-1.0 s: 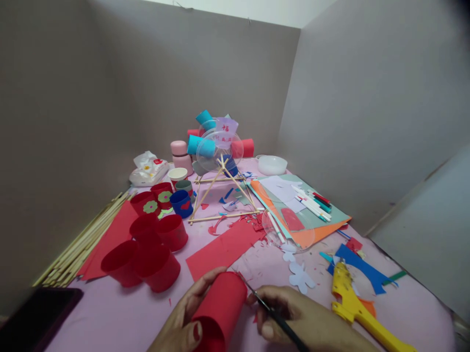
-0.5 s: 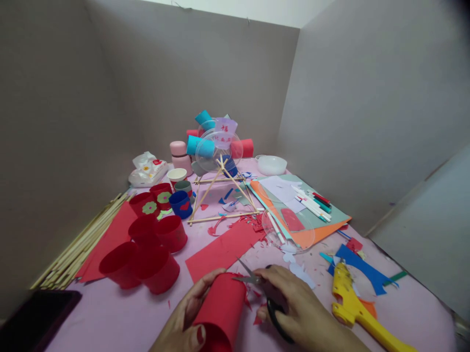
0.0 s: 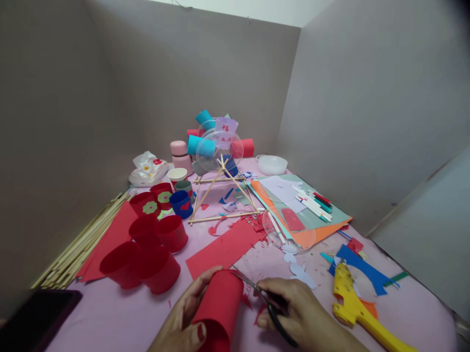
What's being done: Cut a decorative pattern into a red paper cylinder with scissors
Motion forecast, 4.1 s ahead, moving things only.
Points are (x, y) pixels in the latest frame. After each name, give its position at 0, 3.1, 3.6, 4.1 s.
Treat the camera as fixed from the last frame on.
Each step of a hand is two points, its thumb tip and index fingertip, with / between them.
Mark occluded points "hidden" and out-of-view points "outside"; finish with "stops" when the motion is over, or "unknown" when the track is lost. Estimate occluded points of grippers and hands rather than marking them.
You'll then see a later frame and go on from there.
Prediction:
left hand: (197, 329)/(217, 274) (200, 318)/(216, 272) unknown
right hand: (257, 329)/(268, 319) (253, 320)/(248, 291) (248, 324)/(247, 302) (251, 319)/(250, 298)

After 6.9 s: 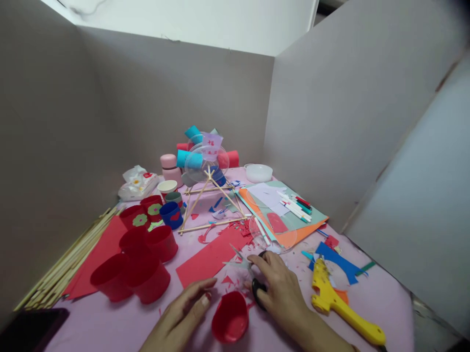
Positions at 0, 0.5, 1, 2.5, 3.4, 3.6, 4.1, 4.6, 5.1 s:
red paper cylinder: (231, 318) (231, 318) (231, 318) (236, 278) (213, 291) (206, 293) (219, 300) stops
black-handled scissors: (251, 270) (258, 266) (264, 259) (264, 274) (260, 263) (248, 262) (247, 284) (249, 288) (251, 290)
right hand: (255, 283)/(246, 261) (266, 274)/(253, 254) (268, 264)/(256, 247) (248, 303)/(248, 259) (244, 276)/(244, 252) (231, 281)/(234, 261) (236, 314)/(242, 287) (238, 320)/(244, 293) (248, 322)/(245, 291)

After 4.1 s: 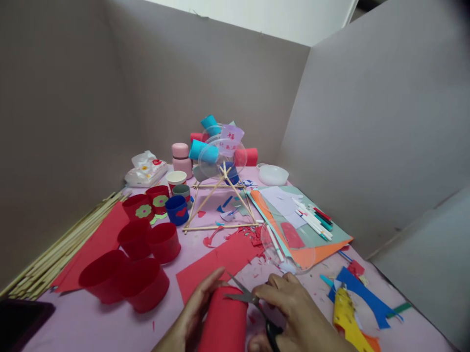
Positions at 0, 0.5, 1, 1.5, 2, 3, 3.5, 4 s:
black-handled scissors: (258, 307) (260, 313) (263, 316) (263, 317) (264, 316) stops
left hand: (213, 296)/(226, 271) (212, 276)/(221, 257) (215, 275)/(230, 261) (226, 282)/(240, 272) (218, 279)/(229, 257) (228, 267)/(244, 295) unknown
right hand: (245, 346)/(251, 309) outside/(253, 316) outside/(255, 315) outside/(258, 324) outside/(262, 334) outside/(253, 319) outside/(265, 335) (252, 343)/(252, 314)

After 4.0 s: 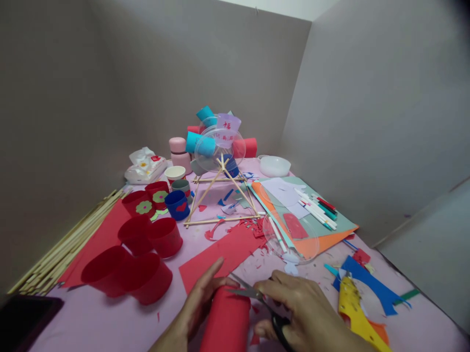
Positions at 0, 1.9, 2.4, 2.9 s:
red paper cylinder: (227, 321) hidden hidden (211, 297)
black-handled scissors: (264, 303) (262, 284) (253, 294) (269, 290)
right hand: (254, 332)/(253, 304) (246, 305)/(252, 291) (246, 320)/(245, 297) (248, 317)/(246, 275)

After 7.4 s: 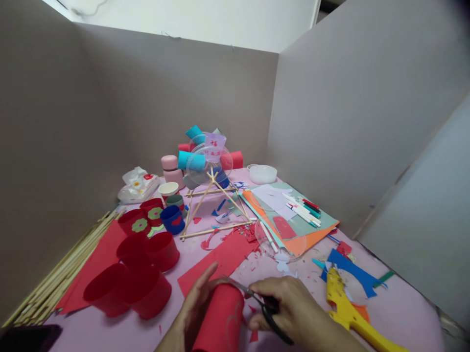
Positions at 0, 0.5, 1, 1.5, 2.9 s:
red paper cylinder: hidden hidden (214, 316) (224, 310) (221, 312)
black-handled scissors: (258, 301) (256, 302) (262, 280) (258, 300) (259, 302)
right hand: (243, 325)/(259, 324) (249, 330)/(247, 309) (247, 302)/(247, 277) outside/(241, 285) outside/(240, 292)

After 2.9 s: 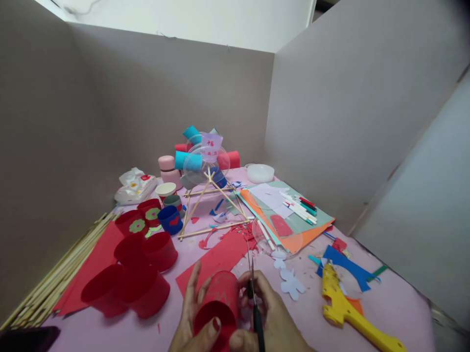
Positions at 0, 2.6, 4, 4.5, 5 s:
red paper cylinder: (218, 309) (212, 310) (227, 333) stops
black-handled scissors: (255, 298) (250, 293) (251, 266) (259, 268) (266, 255)
left hand: (211, 310)/(197, 265) (195, 329)/(195, 261) (216, 311)/(220, 293) (248, 266)/(248, 280) (253, 241)/(250, 233)
right hand: outside/(237, 289) (239, 316)/(244, 311) (251, 281)/(246, 256) (259, 272)/(253, 253) (272, 261)/(261, 240)

